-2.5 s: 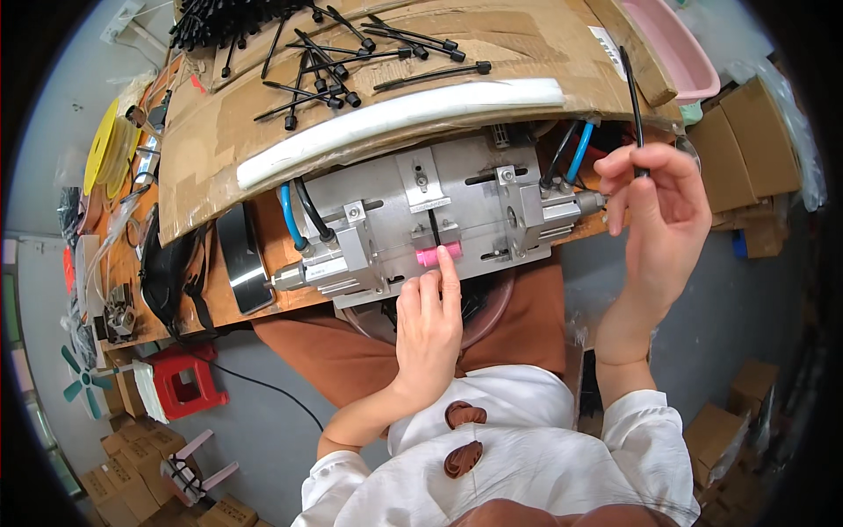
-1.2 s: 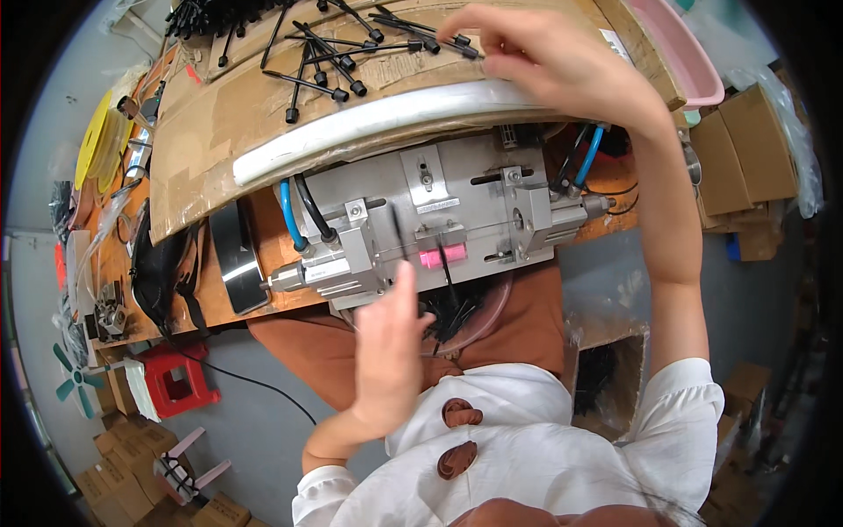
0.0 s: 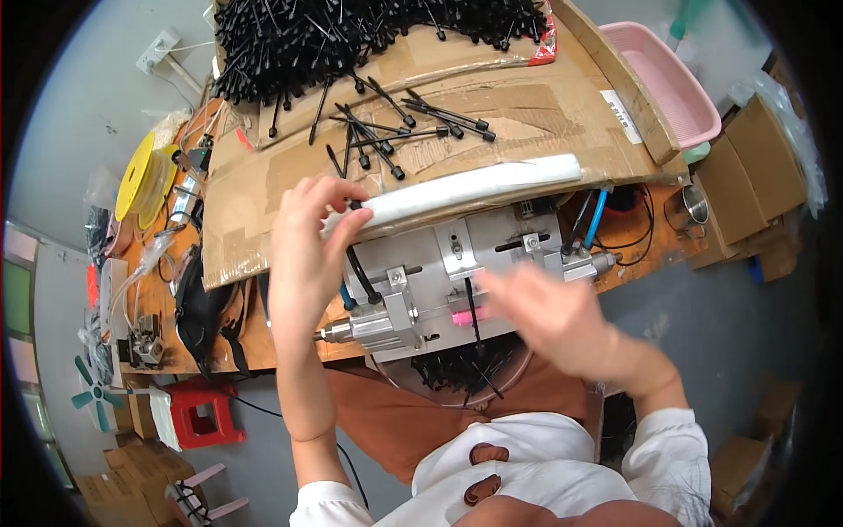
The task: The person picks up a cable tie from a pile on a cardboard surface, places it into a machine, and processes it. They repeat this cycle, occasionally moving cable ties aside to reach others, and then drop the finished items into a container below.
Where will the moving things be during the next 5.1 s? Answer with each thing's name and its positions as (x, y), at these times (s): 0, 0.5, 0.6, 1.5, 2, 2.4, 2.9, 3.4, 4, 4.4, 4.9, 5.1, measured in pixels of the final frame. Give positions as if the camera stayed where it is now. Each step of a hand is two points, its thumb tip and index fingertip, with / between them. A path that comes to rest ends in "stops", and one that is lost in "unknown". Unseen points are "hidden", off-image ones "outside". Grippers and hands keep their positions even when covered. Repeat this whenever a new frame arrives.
black cable tie: (339, 171) (463, 300) (465, 289) hidden hidden hidden hidden hidden hidden hidden hidden hidden
black cable tie: (403, 134) (506, 93) (541, 101) (467, 292) (469, 301) hidden hidden hidden hidden hidden hidden hidden
black cable tie: (375, 148) (375, 148) (375, 148) (376, 162) (378, 112) (467, 293) (474, 301) hidden hidden hidden hidden hidden
black cable tie: (445, 112) (445, 112) (445, 112) (445, 112) (511, 109) (568, 112) (487, 295) (474, 296) hidden hidden hidden hidden
black cable tie: (348, 148) (348, 148) (348, 148) (348, 148) (348, 148) (348, 148) (348, 148) (337, 157) (418, 255) (462, 292) hidden hidden
black cable tie: (452, 121) (452, 121) (452, 121) (452, 121) (452, 121) (452, 121) (452, 121) (452, 121) (453, 112) (542, 136) (466, 291) (468, 297)
left hand: (362, 217)/(356, 202) (474, 364)/(469, 320) (475, 358)/(473, 312) (382, 188)/(382, 177) (336, 159)/(343, 125) (472, 357)/(473, 313) (365, 227)/(361, 181) (313, 167)/(323, 148) (437, 350)/(433, 293) (462, 360)/(469, 306) (444, 369)/(438, 314) (425, 310)/(410, 255)
right hand: (498, 304)/(478, 268) (515, 111)/(505, 97) (562, 137)/(549, 125) (486, 348)/(477, 306) (482, 96)/(487, 83) (598, 141)/(580, 126) (492, 355)/(492, 310) (483, 357)/(482, 314) (494, 108)/(479, 87) (554, 200)/(548, 165) (480, 352)/(469, 310) (495, 326)/(477, 283)

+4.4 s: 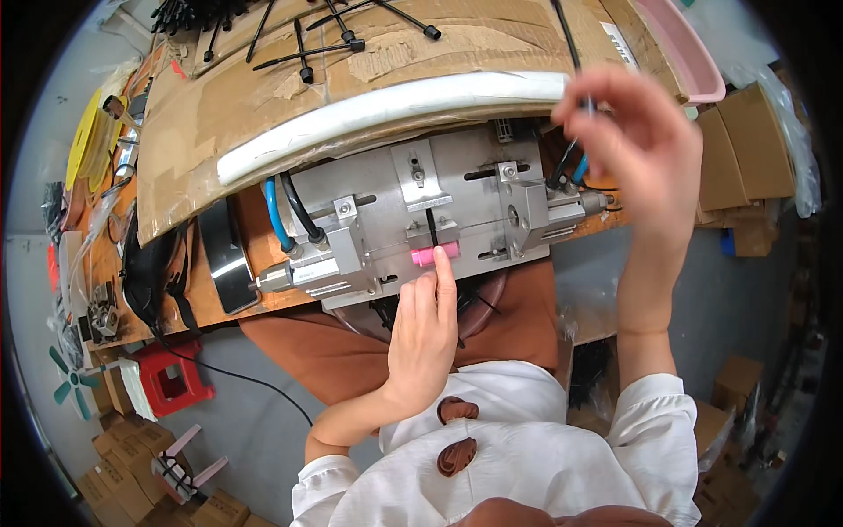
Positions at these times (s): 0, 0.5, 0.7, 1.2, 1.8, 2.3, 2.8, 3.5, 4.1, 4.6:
black cable tie: (569, 42) (439, 231) (444, 240) hidden hidden hidden hidden hidden hidden hidden
black cable tie: (307, 53) (307, 53) (307, 53) (279, 71) (438, 228) (438, 248) hidden hidden hidden hidden
black cable tie: (342, 12) (342, 12) (342, 12) (421, 17) (613, 65) (443, 235) (449, 267) hidden hidden hidden
black cable tie: (302, 50) (302, 50) (302, 50) (302, 50) (302, 50) (302, 50) (385, 211) (446, 265) hidden hidden
black cable tie: (407, 17) (407, 17) (407, 17) (407, 17) (407, 17) (407, 17) (407, 17) (464, 235) hidden hidden
black cable tie: (337, 17) (337, 17) (337, 17) (337, 17) (337, 17) (337, 17) (337, 17) (353, 6) (423, 227) (442, 225)
left hand: (431, 309)/(440, 248) (410, 320)/(405, 259) (388, 254)/(371, 185) (319, 87)/(306, 79) (435, 303)/(443, 249) (291, 91)/(298, 49) (400, 299)/(401, 238) (372, 77)/(362, 31) (435, 305)/(430, 248) (459, 295)/(452, 241)
right hand: (562, 129)/(559, 86) (451, 301)/(441, 252) (472, 274)/(454, 223) (442, 21)/(437, 14) (590, 141)/(596, 102) (462, 302)/(455, 257) (425, 77)/(445, 44) (467, 304)/(465, 256) (490, 296)/(507, 236) (527, 269)/(541, 216)

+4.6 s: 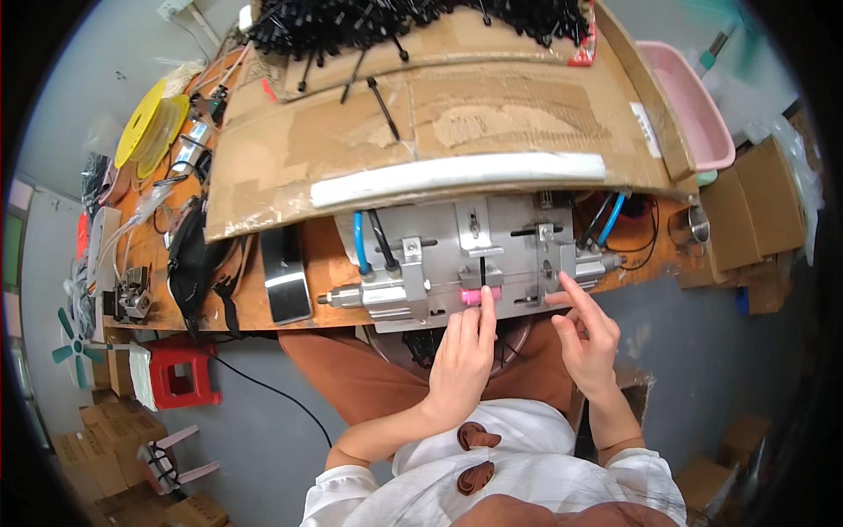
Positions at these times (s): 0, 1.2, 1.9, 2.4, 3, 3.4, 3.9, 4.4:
black cable tie: (383, 109) (383, 109) (383, 109) (383, 109) (383, 138) (387, 156) (396, 162) (472, 273)
black cable tie: hidden hidden hidden hidden hidden hidden (443, 136) (623, 92)
left hand: (487, 336)/(488, 288) (497, 372)/(501, 353) unknown
right hand: (547, 315)/(562, 271) (411, 40)/(414, 38) (436, 71)/(387, 58) (611, 438)/(623, 418) (453, 108)/(436, 104) (522, 100)/(515, 93) (462, 129)/(462, 124) (659, 106)/(626, 93)

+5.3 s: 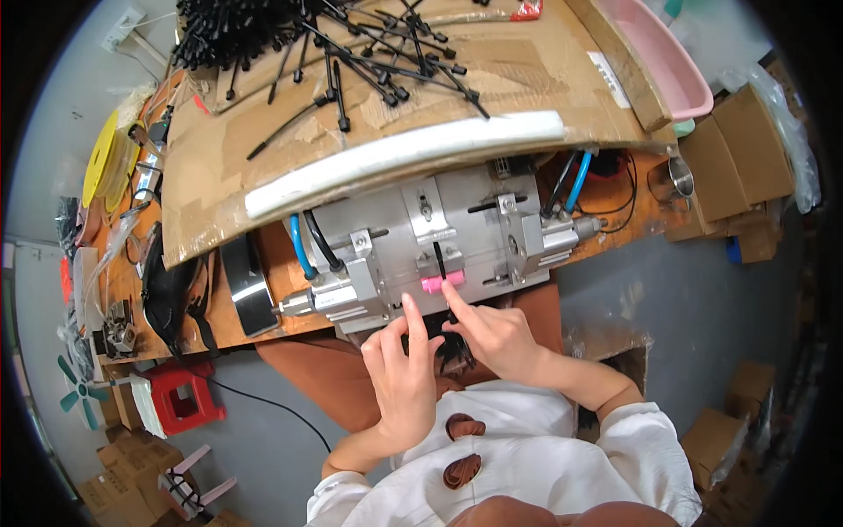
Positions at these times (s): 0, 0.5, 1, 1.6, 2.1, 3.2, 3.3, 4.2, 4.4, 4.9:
black cable tie: (339, 95) (328, 83) (339, 96) (247, 97) (439, 269) hidden hidden hidden hidden hidden
black cable tie: hidden hidden (432, 33) (507, 56) (614, 112) (443, 264) (442, 270) hidden hidden hidden
black cable tie: (287, 126) (287, 126) (287, 126) (287, 126) (287, 126) (321, 145) (336, 154) (438, 265) (443, 263) hidden
black cable tie: hidden hidden hidden hidden hidden hidden hidden (545, 109) (498, 258) (442, 267)
black cable tie: hidden hidden (373, 104) (373, 104) (373, 104) (373, 104) (373, 104) (373, 104) (373, 104) (355, 136)
left hand: (428, 344)/(412, 299) (344, 131)/(340, 110) (341, 148)/(343, 132) (249, 99)/(266, 83) (449, 336)/(447, 286) (345, 143)/(327, 132) (360, 152)/(336, 140) (460, 325)/(448, 277) (462, 307)/(448, 250) (369, 156)/(364, 140)
right hand: (452, 329)/(446, 283) (505, 160)/(508, 141) (432, 41)/(430, 28) outside (670, 152)/(629, 127) (457, 332)/(446, 285) (463, 324)/(449, 278) (566, 211)/(562, 174) (494, 310)/(496, 267) (460, 329)/(447, 286)

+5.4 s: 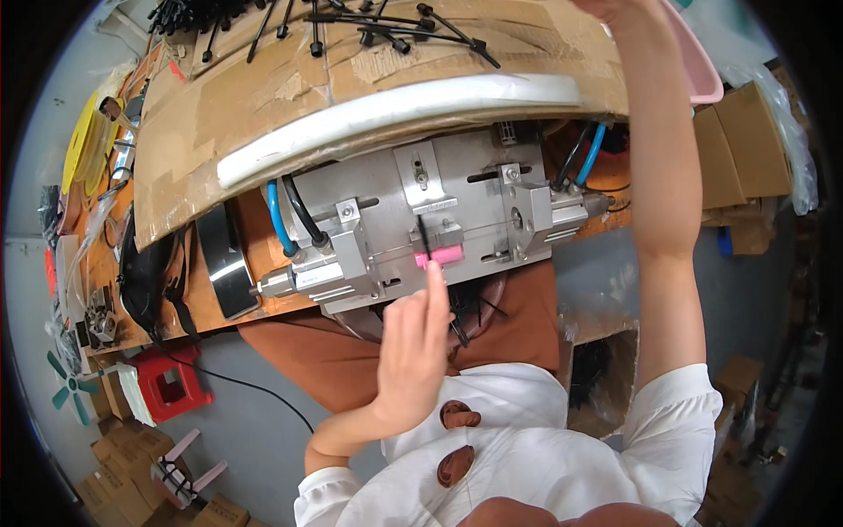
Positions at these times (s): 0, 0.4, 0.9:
black cable tie: (424, 240) (448, 234) hidden
black cable tie: hidden (631, 19) (445, 239)
left hand: (437, 315)/(436, 256) (443, 314)/(451, 255) (421, 330)/(416, 271)
right hand: outside (635, 64)/(619, 37) (459, 306)/(449, 257)

